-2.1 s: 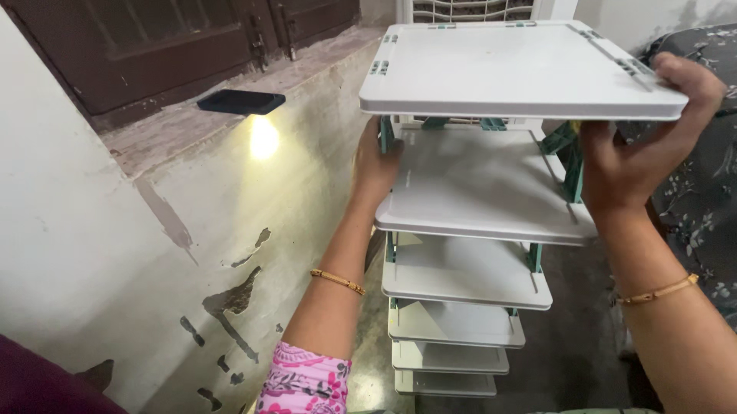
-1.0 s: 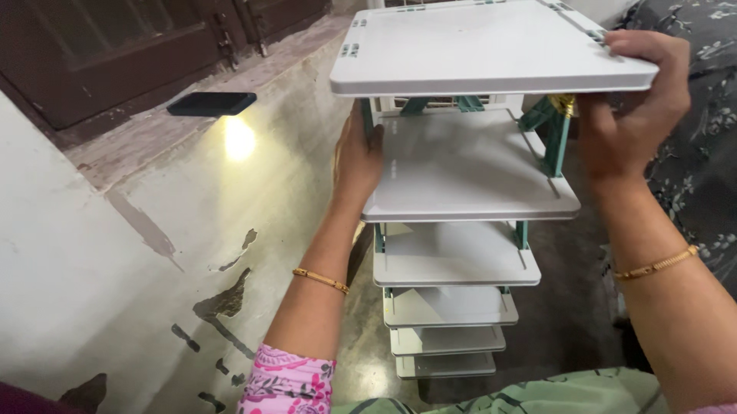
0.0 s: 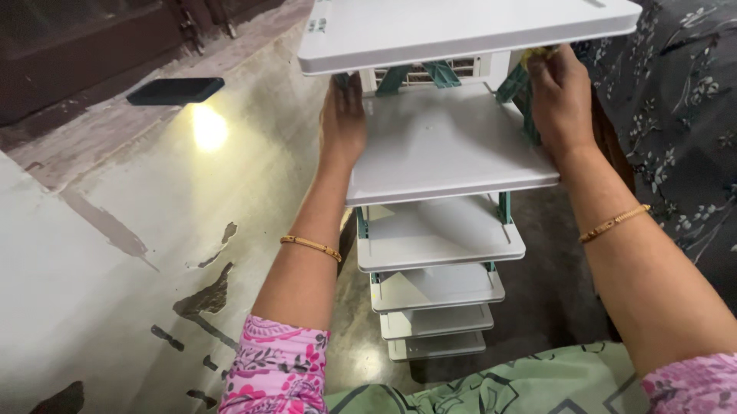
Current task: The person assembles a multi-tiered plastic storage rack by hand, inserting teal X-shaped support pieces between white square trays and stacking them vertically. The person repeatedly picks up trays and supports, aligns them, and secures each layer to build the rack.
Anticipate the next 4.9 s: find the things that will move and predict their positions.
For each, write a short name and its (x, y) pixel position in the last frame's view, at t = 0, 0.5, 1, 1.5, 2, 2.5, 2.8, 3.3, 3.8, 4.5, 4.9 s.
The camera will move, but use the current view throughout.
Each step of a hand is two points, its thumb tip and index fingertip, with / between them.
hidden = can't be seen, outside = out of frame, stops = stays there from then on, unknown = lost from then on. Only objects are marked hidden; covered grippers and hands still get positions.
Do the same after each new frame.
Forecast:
white and teal tiered plastic rack: (443, 190) (438, 202) (439, 211) (437, 202) (434, 194) (432, 192) (431, 193) (434, 194) (433, 195) (433, 195) (423, 204)
left hand: (352, 83)/(346, 72) (298, 127)/(299, 110) (377, 204)/(359, 195) (371, 197)/(369, 195) (377, 185)/(374, 183) (382, 194)/(368, 180) (381, 194)/(368, 182) (396, 172)/(358, 151) (409, 180)/(382, 152) (410, 216)/(426, 195) (402, 223)/(406, 194)
right hand: (534, 56)/(529, 51) (576, 77)/(561, 59) (492, 195)/(498, 190) (495, 178)/(493, 172) (485, 169)/(489, 166) (481, 173)/(483, 173) (482, 175)/(484, 176) (499, 142)/(500, 134) (489, 149)/(494, 137) (459, 209)/(447, 192) (456, 185)/(463, 184)

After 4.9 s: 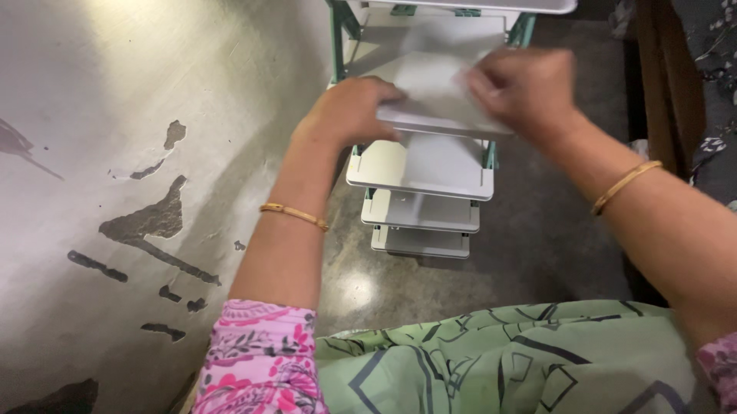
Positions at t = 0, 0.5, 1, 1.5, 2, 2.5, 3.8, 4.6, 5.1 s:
white and teal tiered plastic rack: (428, 101) (423, 107) (418, 100) (410, 97) (432, 100) (428, 102) (426, 106) (430, 134) (422, 142)
left hand: (396, 129)/(404, 89) (527, 129)/(508, 71) (450, 147)/(463, 94) (473, 129)/(450, 99) (435, 110)/(429, 90) (463, 34)/(451, 43) (425, 165)/(403, 156) (431, 225)/(413, 225) (432, 216)/(423, 206)
right hand: (476, 77)/(484, 76) (534, 60)/(525, 19) (501, 89)/(506, 50) (483, 98)/(500, 69) (464, 99)/(483, 67) (485, 1)/(480, 5) (468, 161)/(464, 139) (464, 211)/(474, 198) (447, 214)/(444, 205)

